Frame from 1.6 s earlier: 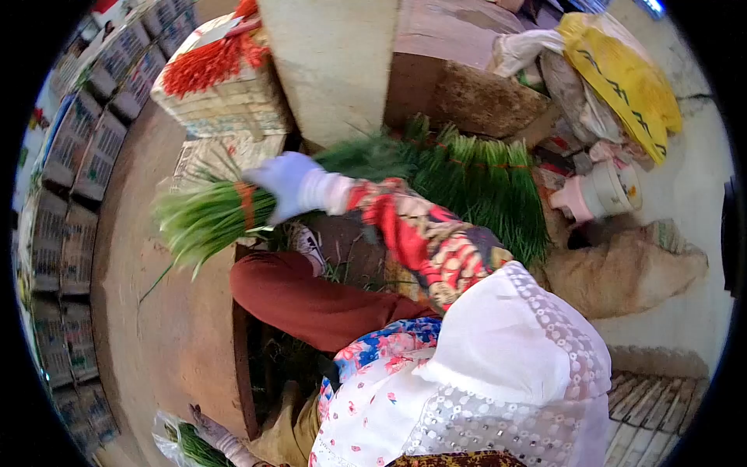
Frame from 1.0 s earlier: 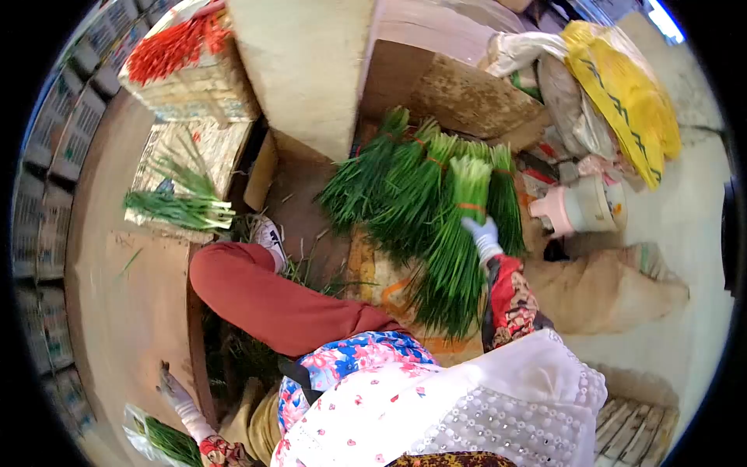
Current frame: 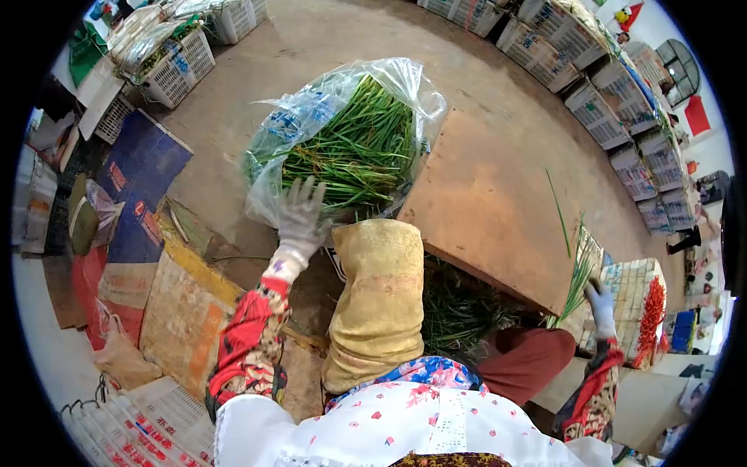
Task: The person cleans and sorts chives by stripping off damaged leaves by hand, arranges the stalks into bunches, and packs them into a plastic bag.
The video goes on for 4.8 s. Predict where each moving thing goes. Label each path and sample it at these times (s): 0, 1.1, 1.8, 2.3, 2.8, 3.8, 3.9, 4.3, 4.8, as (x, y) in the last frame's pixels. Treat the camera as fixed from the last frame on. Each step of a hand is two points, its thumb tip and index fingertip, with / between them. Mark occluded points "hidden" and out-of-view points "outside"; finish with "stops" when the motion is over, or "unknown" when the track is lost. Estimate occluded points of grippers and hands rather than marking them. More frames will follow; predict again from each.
untied bunch of chives: (341, 175) (330, 174) (307, 147) (358, 88) (470, 189) (611, 213) (612, 217) (607, 201) (593, 217)
left hand: (328, 216)/(319, 182) (340, 188)/(356, 194) (302, 153)/(348, 139) (372, 177)/(396, 167) (428, 138)/(476, 139) (606, 239)/(606, 213) (606, 246)/(612, 222) (606, 242)/(628, 197) (632, 237)/(632, 199)
right hand: (588, 286)/(589, 280) (353, 173)/(364, 171) (366, 193)/(353, 142) (430, 163)/(425, 119) (492, 279)/(503, 229) (563, 238)/(573, 203) (566, 237)/(579, 193) (579, 236)/(590, 202) (547, 290)/(540, 256)

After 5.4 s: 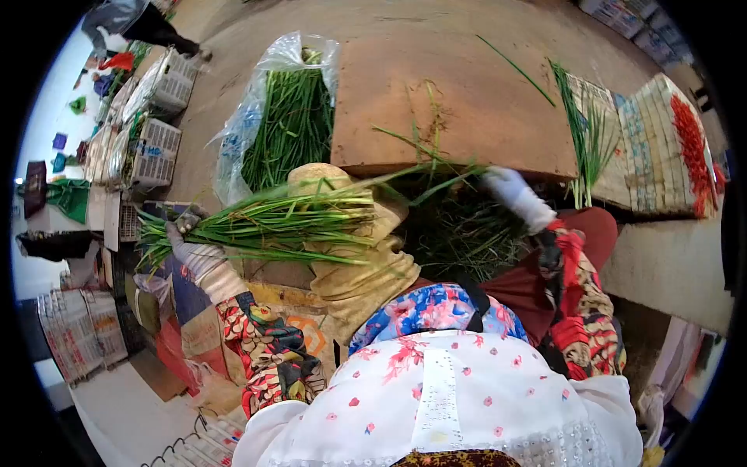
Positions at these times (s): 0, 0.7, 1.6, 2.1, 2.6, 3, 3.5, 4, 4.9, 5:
untied bunch of chives: (266, 222) (248, 228) (260, 240) (246, 239) (208, 231) (269, 227) (258, 232) (237, 215) (268, 246) (269, 246)
left hand: (167, 220)/(182, 229) (160, 231)/(179, 241) (152, 239)/(150, 225) (142, 253)/(137, 236) (172, 222)/(175, 203) (181, 216)/(188, 204) (166, 231)/(175, 229) (143, 193)/(160, 178) (183, 258)/(194, 250) (184, 259)/(196, 252)
right hand: (482, 177)/(478, 179) (315, 201)/(299, 166) (383, 213)/(381, 183) (468, 188)/(468, 180) (234, 231)/(220, 233) (354, 133)/(327, 105) (486, 199)/(476, 187) (347, 260)/(299, 235) (465, 127)/(468, 101) (452, 110)/(460, 87)

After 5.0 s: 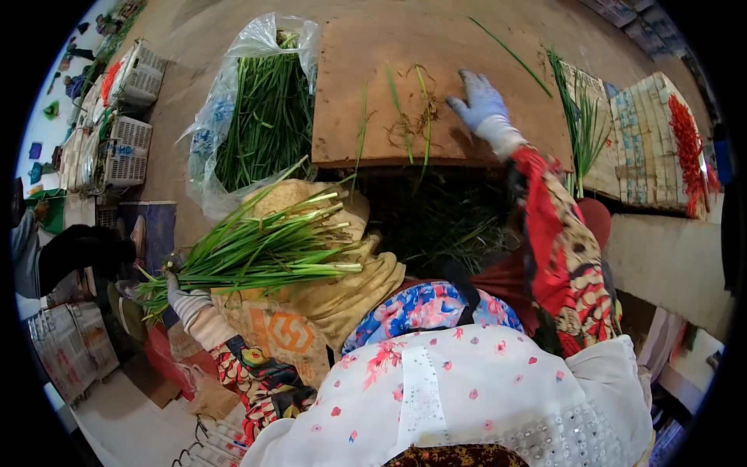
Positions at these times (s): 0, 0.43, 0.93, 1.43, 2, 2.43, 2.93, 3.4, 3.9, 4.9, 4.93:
untied bunch of chives: (251, 248) (258, 260) (255, 260) (255, 256) (260, 254) (264, 255) (267, 253) (272, 260) (275, 251) stops
left hand: (164, 271)/(175, 261) (176, 285)/(187, 273) (168, 301)/(171, 285) (169, 292)/(178, 279) (173, 297)/(183, 284) (177, 295)/(191, 288) (180, 298)/(192, 286) (179, 288)/(194, 272) (179, 280)/(191, 269) (180, 272)/(187, 259) (180, 272)/(187, 259)
right hand: (445, 99)/(454, 75) (401, 225)/(381, 221) (336, 216)/(334, 209) (491, 212)/(493, 200) (447, 199)/(452, 195) (357, 224)/(351, 214) (362, 231)/(370, 210) (486, 320)/(472, 312) (435, 214)/(433, 199) (367, 248)/(364, 239) (352, 255)/(346, 245)

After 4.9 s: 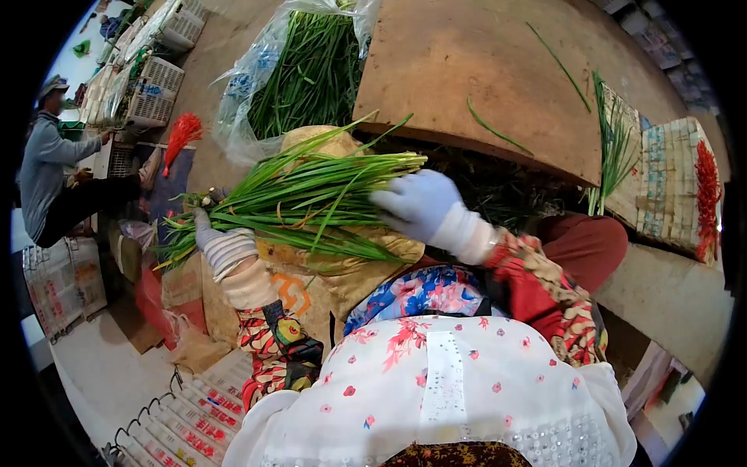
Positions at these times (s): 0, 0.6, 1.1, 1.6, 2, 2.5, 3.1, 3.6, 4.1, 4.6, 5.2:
untied bunch of chives: (298, 198) (303, 207) (308, 202) (272, 216) (269, 220) (274, 229) (266, 232) (262, 239) (253, 229) (258, 223) (257, 219)
left hand: (195, 206)/(206, 194) (203, 206)/(221, 196) (203, 212)/(222, 200) (169, 230)/(184, 236) (166, 232)/(179, 236) (163, 235)/(168, 236) (161, 234)/(165, 232) (158, 237)/(159, 233) (156, 241)/(155, 241) (162, 225)/(167, 223) (166, 206)/(172, 193)
right hand: (387, 214)/(383, 202) (583, 297)/(563, 302) (434, 206)/(435, 173) (507, 181)/(506, 181) (375, 154)/(362, 128) (448, 178)/(448, 169) (350, 179)/(327, 168) (484, 183)/(486, 196) (330, 226)/(309, 213) (330, 191)/(319, 187) (327, 210)/(305, 202)

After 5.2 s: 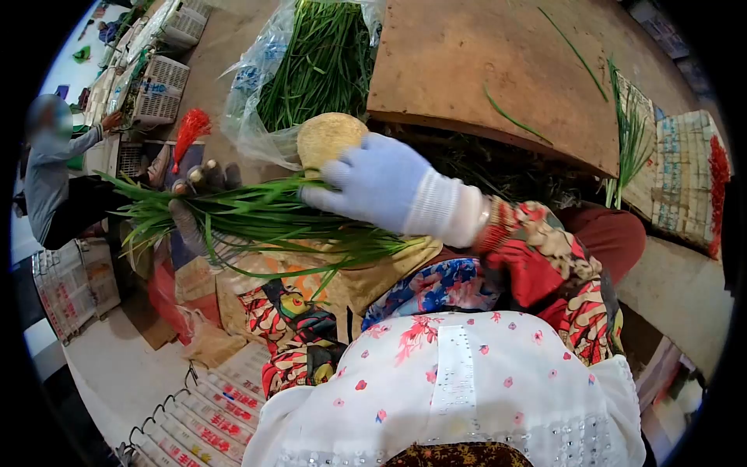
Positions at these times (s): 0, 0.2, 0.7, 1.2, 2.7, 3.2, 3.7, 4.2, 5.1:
untied bunch of chives: (271, 216) (230, 205) (300, 213) (296, 218) (314, 212) (321, 208) (317, 201) (319, 171) (364, 116)
left hand: (174, 207)/(180, 194) (185, 192)/(192, 175) (179, 213)/(190, 199) (200, 216)/(196, 203) (190, 206)/(191, 193) (204, 194)/(209, 186) (257, 109)/(272, 101) (281, 60)/(303, 56) (248, 43)/(262, 44)
right hand: (346, 206)/(322, 198) (256, 233)/(242, 209) (442, 187)/(433, 162) (436, 179)/(395, 163) (511, 147)/(496, 169) (487, 170)/(496, 170) (421, 195)/(426, 184) (400, 230)/(390, 135) (447, 209)/(446, 137)

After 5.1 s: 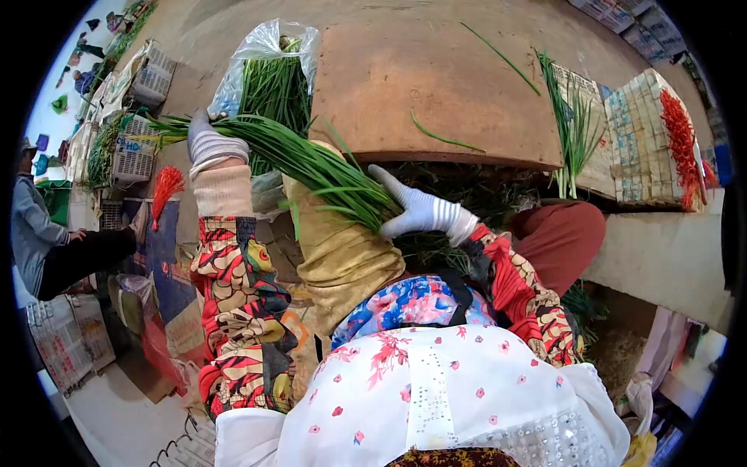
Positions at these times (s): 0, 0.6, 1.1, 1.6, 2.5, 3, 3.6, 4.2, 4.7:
untied bunch of chives: (298, 161) (321, 133) (545, 21) (543, 80) (302, 121) (285, 149) (292, 141) (287, 129) (291, 122)
left hand: (200, 109)/(210, 110) (237, 62)/(248, 66) (305, 70)/(265, 49) (453, 264)/(468, 247) (275, 96)/(304, 87) (225, 128)/(226, 118) (235, 126)/(242, 122) (231, 120)/(236, 111) (261, 110)/(259, 99)
right hand: (384, 231)/(375, 167) (400, 217)/(382, 192) (558, 104)/(552, 100) (544, 122)/(542, 121) (386, 158)/(376, 134) (446, 184)/(445, 193) (379, 161)/(384, 146) (425, 239)/(403, 229) (333, 126)/(328, 137)

